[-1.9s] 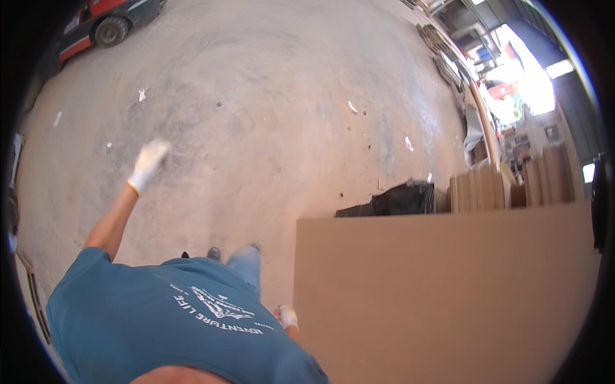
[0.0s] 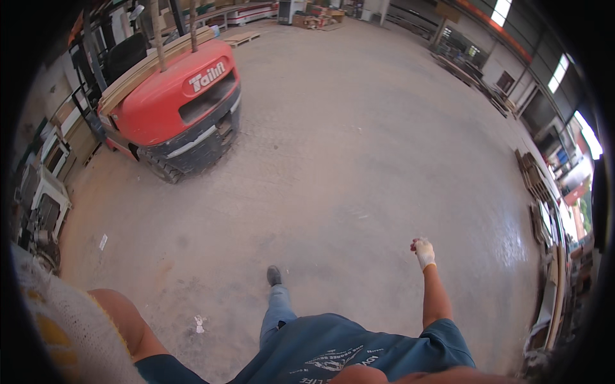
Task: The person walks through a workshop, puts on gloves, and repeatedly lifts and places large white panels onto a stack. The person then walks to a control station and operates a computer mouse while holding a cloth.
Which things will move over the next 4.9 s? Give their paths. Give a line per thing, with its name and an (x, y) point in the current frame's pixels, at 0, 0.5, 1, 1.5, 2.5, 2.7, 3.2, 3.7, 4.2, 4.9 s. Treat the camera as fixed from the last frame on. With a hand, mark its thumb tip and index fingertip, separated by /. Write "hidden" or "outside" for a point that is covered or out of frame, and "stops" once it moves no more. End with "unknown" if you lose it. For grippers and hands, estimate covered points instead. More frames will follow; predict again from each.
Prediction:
pair of white work gloves: hidden hidden hidden hidden hidden (242, 27) (222, 33) (179, 43) (136, 60) (128, 70)
orange and blue gloves: hidden hidden hidden hidden hidden hidden (186, 57) (141, 70) (141, 70) hidden
left hand: (193, 331)/(203, 296) (250, 53)/(254, 52) (287, 13)/(284, 13) (280, 69)/(278, 74) (247, 31)/(248, 32) (243, 27)/(244, 29) (219, 31)/(220, 32) (178, 39)/(176, 41) (158, 49)/(156, 50) (133, 99)/(131, 104)
right hand: (413, 249)/(410, 249) (371, 263)/(371, 269) (349, 111)/(347, 114) (347, 113)/(348, 116) (246, 25)/(241, 28) (244, 24)/(242, 27) (222, 33)/(216, 36) (172, 42)/(172, 45) (128, 55)/(127, 57) (128, 70)/(125, 70)

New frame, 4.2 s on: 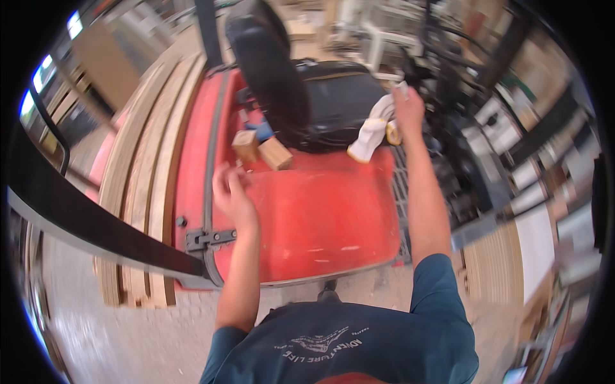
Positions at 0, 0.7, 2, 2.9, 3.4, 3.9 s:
pair of white work gloves: (375, 130) (339, 104) hidden hidden hidden hidden
orange and blue gloves: (259, 129) hidden hidden (494, 364) (523, 336) (533, 334)
left hand: (232, 173)/(230, 165) (251, 123)/(250, 121) (494, 315)/(498, 308) (504, 366)/(500, 365) (532, 332)/(529, 333) (541, 326)/(540, 324)
right hand: (393, 90)/(393, 93) (340, 105)/(343, 98) (487, 349)/(498, 341) (503, 365)/(502, 363) (527, 338)/(527, 336) (538, 329)/(535, 331)

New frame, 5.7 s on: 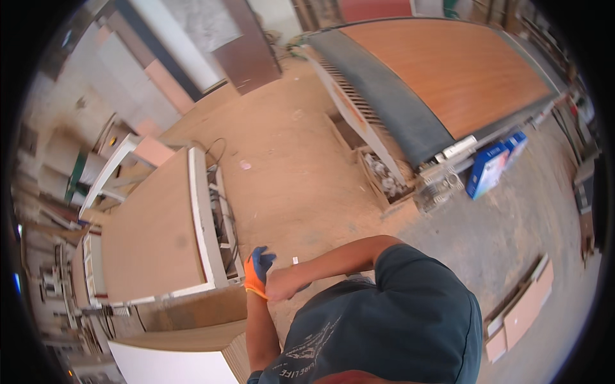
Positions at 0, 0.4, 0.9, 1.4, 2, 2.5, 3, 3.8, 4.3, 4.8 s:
orange and blue gloves: hidden (276, 244) (271, 253) (285, 255) (271, 262) hidden hidden hidden hidden hidden
large white panel: (168, 368) (168, 368) (168, 368) (168, 368) (168, 368) (168, 368) (168, 368) (168, 368) (151, 379) (110, 337)
left hand: (256, 250)/(264, 247) (251, 264)/(269, 251) (245, 279)/(246, 266) (264, 278)/(262, 277) (266, 263)/(275, 271) (294, 277)/(292, 281) (295, 270)/(293, 272) (243, 316)/(238, 309) (234, 356)/(226, 366) (231, 378)/(231, 383)
right hand: (280, 298)/(281, 293) (258, 214)/(253, 226) (294, 218)/(281, 226) (282, 250)/(271, 237) (283, 260)/(280, 261) (254, 257)/(255, 264) (267, 261)/(269, 265) (246, 302)/(249, 299) (224, 346)/(235, 342) (183, 322)/(192, 320)

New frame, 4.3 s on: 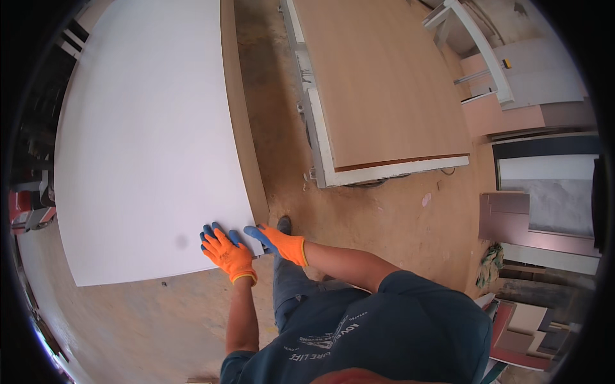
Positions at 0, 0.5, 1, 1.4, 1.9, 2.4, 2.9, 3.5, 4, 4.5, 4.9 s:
large white panel: (149, 134) (243, 94) (394, 111) (341, 145) (349, 151) (411, 111) (431, 87) (414, 72) (374, 62) stops
large white panel: hidden (128, 84) (128, 84) (128, 84) (128, 84) (128, 84) (128, 84) (128, 84) (128, 84) (178, 196) (201, 132)
left hand: (237, 243)/(215, 229) (212, 275)/(197, 269) (253, 308)/(254, 288) (252, 343)/(251, 326) (209, 333)/(211, 315) (283, 242)/(289, 231) (345, 181)/(348, 174) (343, 151)/(352, 151) (236, 280)/(253, 284) (230, 258)/(250, 267) (278, 201)/(297, 210)
right hand: (251, 228)/(252, 228) (303, 180)/(300, 189) (443, 145)/(442, 139) (420, 214)/(411, 214) (398, 248)/(387, 249) (425, 212)/(417, 209) (450, 174)/(447, 175) (409, 153)/(402, 153) (420, 134)/(420, 138) (303, 186)/(298, 187) (269, 177)/(266, 177)

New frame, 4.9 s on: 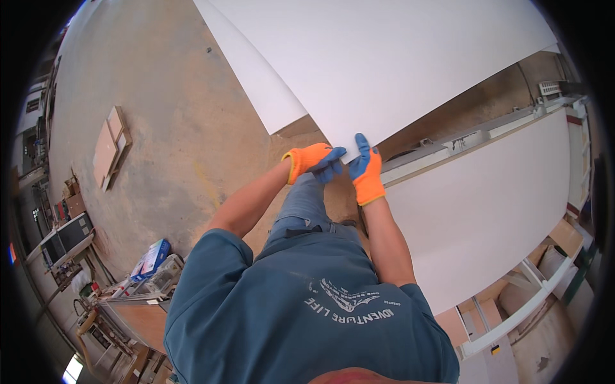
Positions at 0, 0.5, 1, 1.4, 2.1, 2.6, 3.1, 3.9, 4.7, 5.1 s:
large white panel: (384, 53) (408, 137) (420, 215) (423, 242) (468, 319) (475, 274) (483, 262) (467, 229) stops
large white panel: (259, 86) (259, 86) (259, 86) (259, 86) (259, 86) (259, 86) (259, 86) (365, 71) (389, 121) (387, 150)
left hand: (340, 149)/(335, 170) (243, 147)/(258, 149) (177, 157)/(193, 151) (193, 126)/(211, 125) (337, 172)/(346, 175) (363, 211)/(367, 215) (388, 225)/(386, 223) (240, 95)/(239, 121) (267, 177)/(276, 190) (222, 147)/(239, 144)
right hand: (363, 135)/(360, 131) (450, 250)/(448, 242) (360, 293)/(360, 291) (336, 300)/(335, 298) (394, 338)/(392, 340) (418, 269)/(430, 274) (436, 269)/(447, 274) (425, 267)/(428, 266) (406, 179)/(400, 172) (465, 264)/(466, 258)

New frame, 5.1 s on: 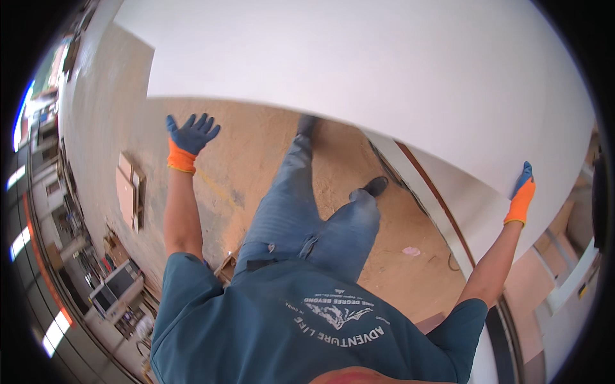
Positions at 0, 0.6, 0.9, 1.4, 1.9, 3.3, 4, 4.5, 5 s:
large white panel: (365, 67) (389, 92) (436, 119) (531, 205) (512, 155) (461, 70) stops
large white panel: (136, 19) (136, 19) (136, 19) (136, 19) (136, 19) (136, 19) outside (295, 3) (366, 51)
left hand: (170, 119)/(196, 117) (140, 147)/(155, 139) (174, 126)/(190, 120) (305, 107)/(324, 105) (332, 111)/(340, 120) (182, 98)/(191, 106) (239, 78)/(248, 97) (202, 131)/(222, 132) (162, 149)/(176, 142)
right hand: (522, 170)/(521, 164) (375, 262)/(376, 258) (395, 274)/(397, 270) (464, 311)/(464, 311) (462, 191)/(479, 193) (470, 193)/(476, 192) (251, 47)/(247, 50) (471, 130)/(465, 125) (410, 243)/(411, 240)

